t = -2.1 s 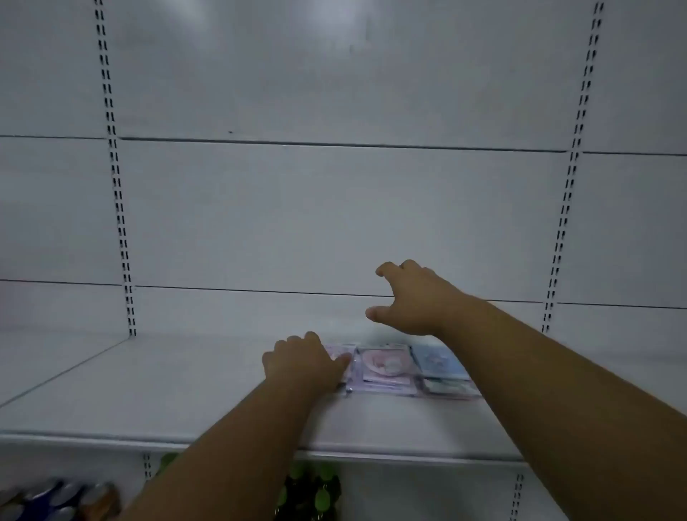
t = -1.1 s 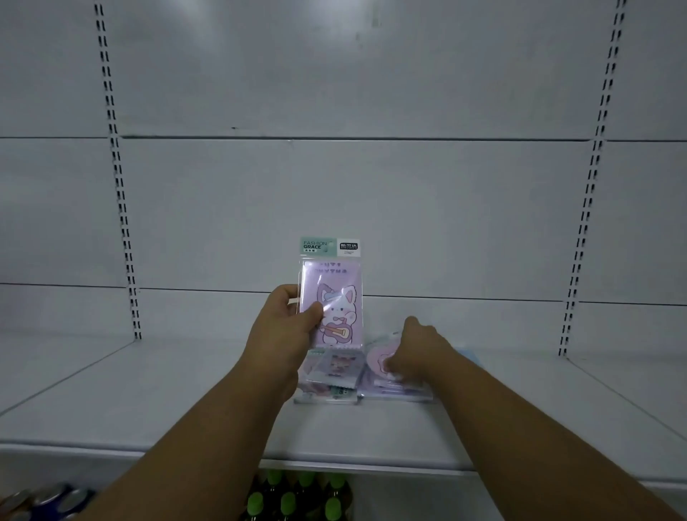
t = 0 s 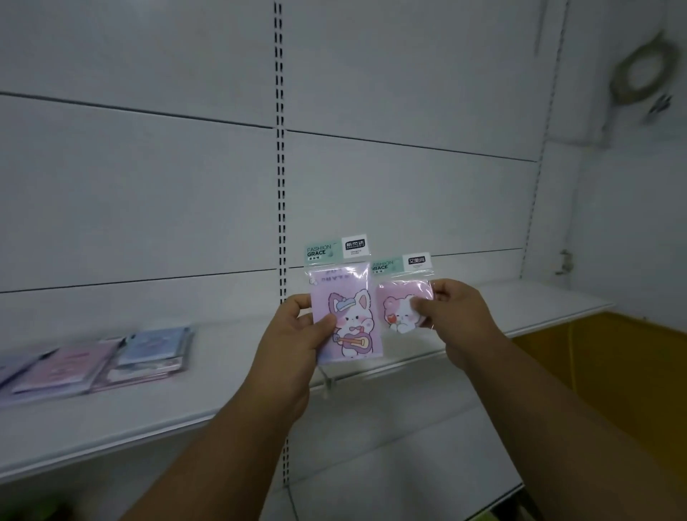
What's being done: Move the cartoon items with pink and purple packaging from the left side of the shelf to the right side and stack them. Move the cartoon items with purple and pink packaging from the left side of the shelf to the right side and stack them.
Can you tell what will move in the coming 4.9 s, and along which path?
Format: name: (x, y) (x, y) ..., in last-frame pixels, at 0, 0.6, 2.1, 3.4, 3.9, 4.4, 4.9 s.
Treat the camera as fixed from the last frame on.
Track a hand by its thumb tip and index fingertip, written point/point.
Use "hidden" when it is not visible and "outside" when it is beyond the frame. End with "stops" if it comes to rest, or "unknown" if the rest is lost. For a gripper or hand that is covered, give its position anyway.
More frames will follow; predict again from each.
purple guitar bunny notepad: (343, 301) (360, 304) (364, 329) stops
rounded pink kitten memo pad: (404, 298) (421, 265) (441, 309) hidden hidden hidden hidden
left hand: (334, 315)/(330, 306) (357, 305)/(349, 305) (417, 305)/(405, 300) (70, 396)/(43, 390) outside outside outside
right hand: (414, 304)/(414, 294) (423, 271)/(423, 264) (446, 312)/(454, 306) (86, 292)/(105, 256) outside/(12, 263) outside/(20, 285) (23, 371)/(67, 364)

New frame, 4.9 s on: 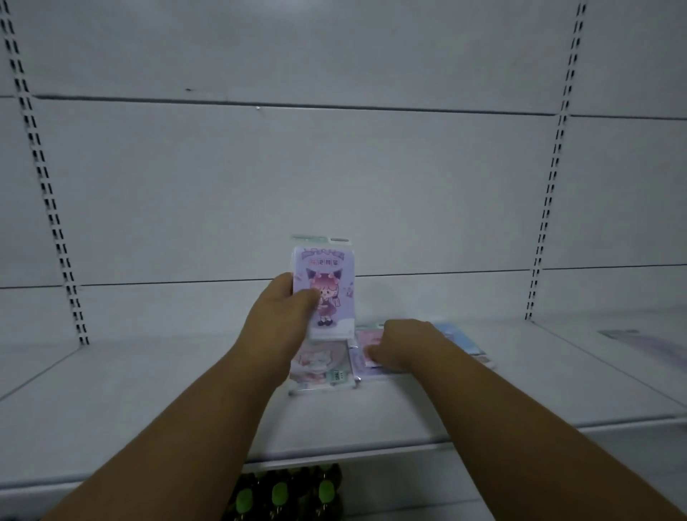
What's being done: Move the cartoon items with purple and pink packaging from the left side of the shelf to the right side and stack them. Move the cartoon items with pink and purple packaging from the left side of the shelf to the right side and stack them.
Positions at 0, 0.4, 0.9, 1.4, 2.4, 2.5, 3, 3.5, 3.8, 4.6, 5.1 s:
purple cat-eared girl notepad: (323, 288) (324, 302) (594, 304) outside outside outside outside (677, 347) (658, 344) stops
pink cartoon girl notepad: (370, 344) (377, 339) (589, 298) outside outside outside outside hidden hidden hidden hidden
rounded pink bear memo pad: (319, 360) (319, 360) (319, 360) (319, 360) (319, 360) (319, 360) (319, 360) (319, 360) (319, 360) (319, 360) (313, 342)
left hand: (312, 289)/(323, 284) (321, 300)/(321, 287) (562, 305)/(567, 287) outside (683, 298)/(676, 286) (679, 302)/(674, 291) (652, 303)/(645, 314) (636, 329)/(601, 319) (624, 323)/(598, 314) (331, 351)/(302, 354) (314, 344)/(284, 343)
right hand: (372, 349)/(388, 347) (375, 343)/(389, 338) (601, 313)/(603, 308) outside outside outside outside (681, 330)/outside (655, 287)/(643, 262) (356, 293)/(356, 264) (343, 294)/(349, 274)

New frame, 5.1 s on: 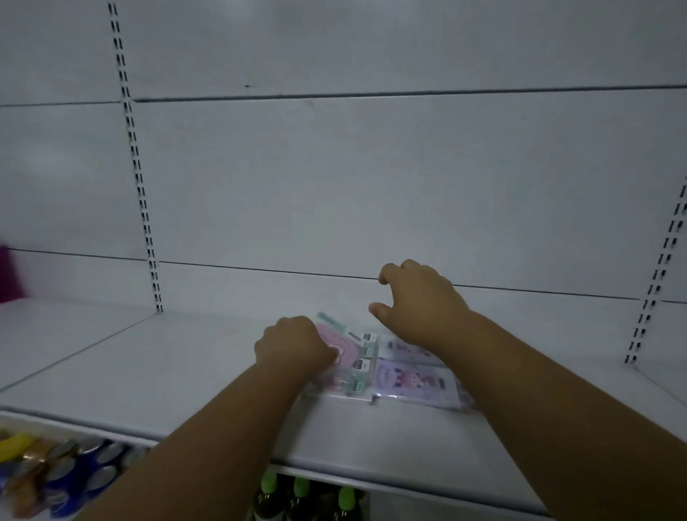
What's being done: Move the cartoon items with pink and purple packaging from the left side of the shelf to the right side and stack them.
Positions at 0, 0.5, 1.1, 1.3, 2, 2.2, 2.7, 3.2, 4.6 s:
rounded pink bear memo pad: (338, 346) (332, 311) (318, 327) (316, 334) (543, 342) outside outside outside outside
lilac cartoon girl notepad: (413, 381) (413, 381) (389, 381) (393, 386) (664, 356) outside outside outside outside
left hand: (338, 348)/(310, 341) (329, 307)/(320, 303) (314, 325)/(306, 320) (311, 332)/(304, 327) (522, 362)/(512, 341) outside outside outside outside
right hand: (369, 301)/(382, 279) (388, 367)/(416, 368) (398, 387)/(412, 381) (395, 400)/(411, 375) outside outside outside outside outside

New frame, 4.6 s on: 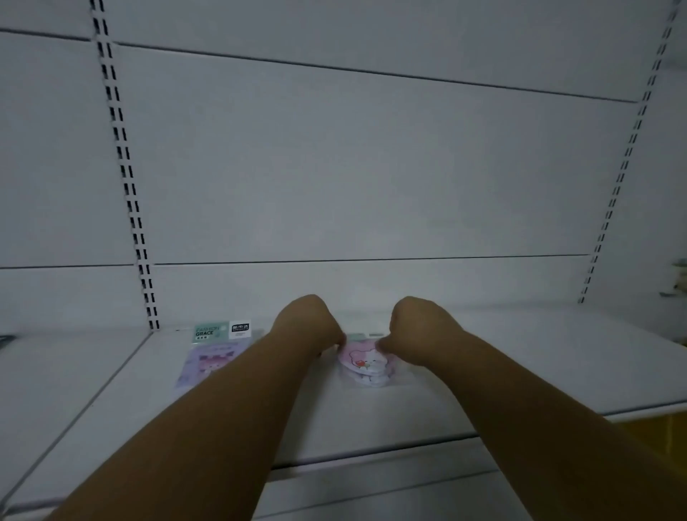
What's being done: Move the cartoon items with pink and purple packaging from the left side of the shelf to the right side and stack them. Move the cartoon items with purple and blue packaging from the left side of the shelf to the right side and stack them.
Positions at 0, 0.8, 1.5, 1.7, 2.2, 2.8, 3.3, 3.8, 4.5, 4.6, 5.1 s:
rounded pink bear memo pad: (365, 357) hidden hidden hidden hidden hidden (183, 390) stops
purple notepad with pink character: outside outside outside outside outside outside outside (141, 346) (189, 384) (189, 384) hidden
blue cartoon girl notepad: outside outside outside outside outside outside outside (199, 321) (189, 322) (194, 324) (201, 364)
left hand: (343, 341)/(327, 336) outside outside outside outside outside outside (126, 334)/(132, 336) (173, 283)/(176, 313) (184, 293)/(178, 308) (194, 330)/(180, 324)
right hand: (380, 345)/(398, 340) outside outside outside outside outside outside (236, 327)/(228, 322) (213, 319)/(231, 318) (210, 323)/(229, 322) (203, 329)/(234, 310)

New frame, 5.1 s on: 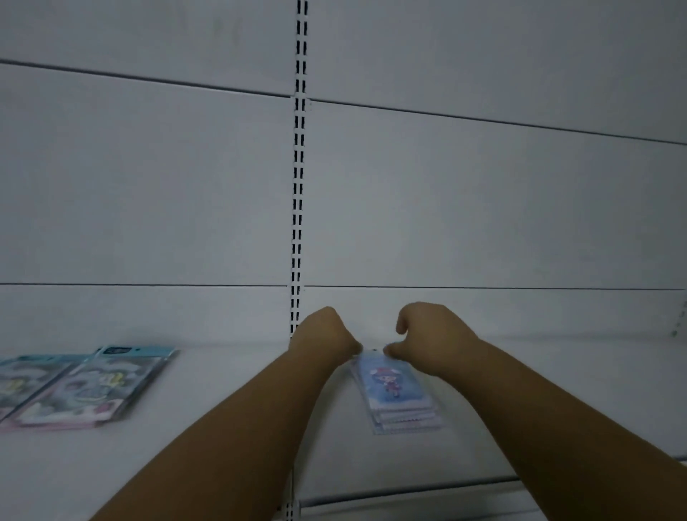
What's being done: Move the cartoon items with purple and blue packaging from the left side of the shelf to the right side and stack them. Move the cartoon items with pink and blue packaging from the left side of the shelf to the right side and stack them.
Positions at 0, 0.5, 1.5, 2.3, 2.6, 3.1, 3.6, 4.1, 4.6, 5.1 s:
pink unicorn notepad: outside outside outside outside outside (7, 318) (523, 362) (626, 292) (629, 304) (644, 315)
blue mermaid notepad: (97, 386) (97, 386) (97, 386) (97, 386) (81, 347) (174, 330) outside outside (633, 369) (657, 383)
left hand: (357, 349)/(343, 343) (206, 358)/(191, 357) outside outside outside (16, 345)/(20, 319) (494, 397)/(483, 358) (598, 312)/(581, 292) (597, 318)/(591, 304) (612, 325)/(602, 318)
right hand: (385, 349)/(403, 333) (177, 306)/(194, 270) outside (38, 391)/(116, 365) (85, 341)/(112, 325) (197, 336)/(190, 336) outside outside (632, 359)/(638, 366) (649, 310)/(641, 333)

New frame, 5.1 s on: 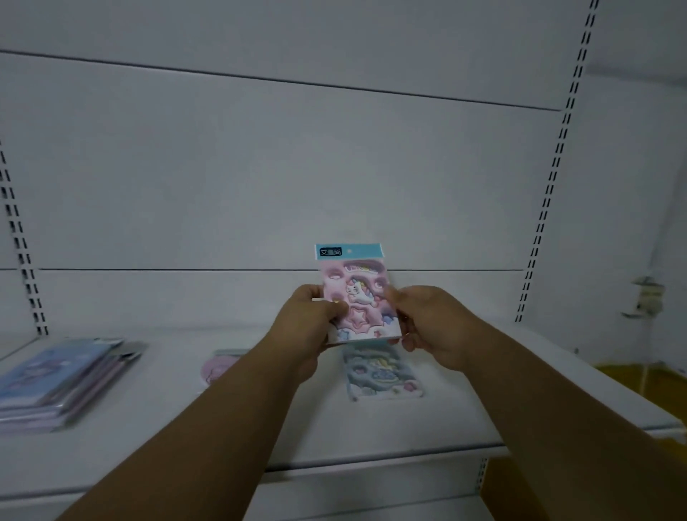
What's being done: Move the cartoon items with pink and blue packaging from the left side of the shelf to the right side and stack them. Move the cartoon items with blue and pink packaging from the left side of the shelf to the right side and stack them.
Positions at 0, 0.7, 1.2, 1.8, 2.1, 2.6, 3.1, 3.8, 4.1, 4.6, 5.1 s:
pink unicorn notepad: (357, 294) (378, 366) (363, 375) hidden hidden hidden hidden hidden hidden hidden hidden
blue mermaid notepad: outside outside outside outside outside outside outside outside outside outside (44, 331)
pink unicorn notepad: outside outside outside outside outside outside outside outside outside outside (200, 365)
left hand: (344, 307)/(342, 299) (342, 335)/(333, 324) (307, 322)/(297, 316) outside outside outside outside outside outside outside (11, 347)/(23, 299)
right hand: (386, 289)/(380, 316) (391, 363)/(416, 365) (320, 285)/(325, 268) outside outside outside outside outside outside outside (212, 382)/(215, 376)

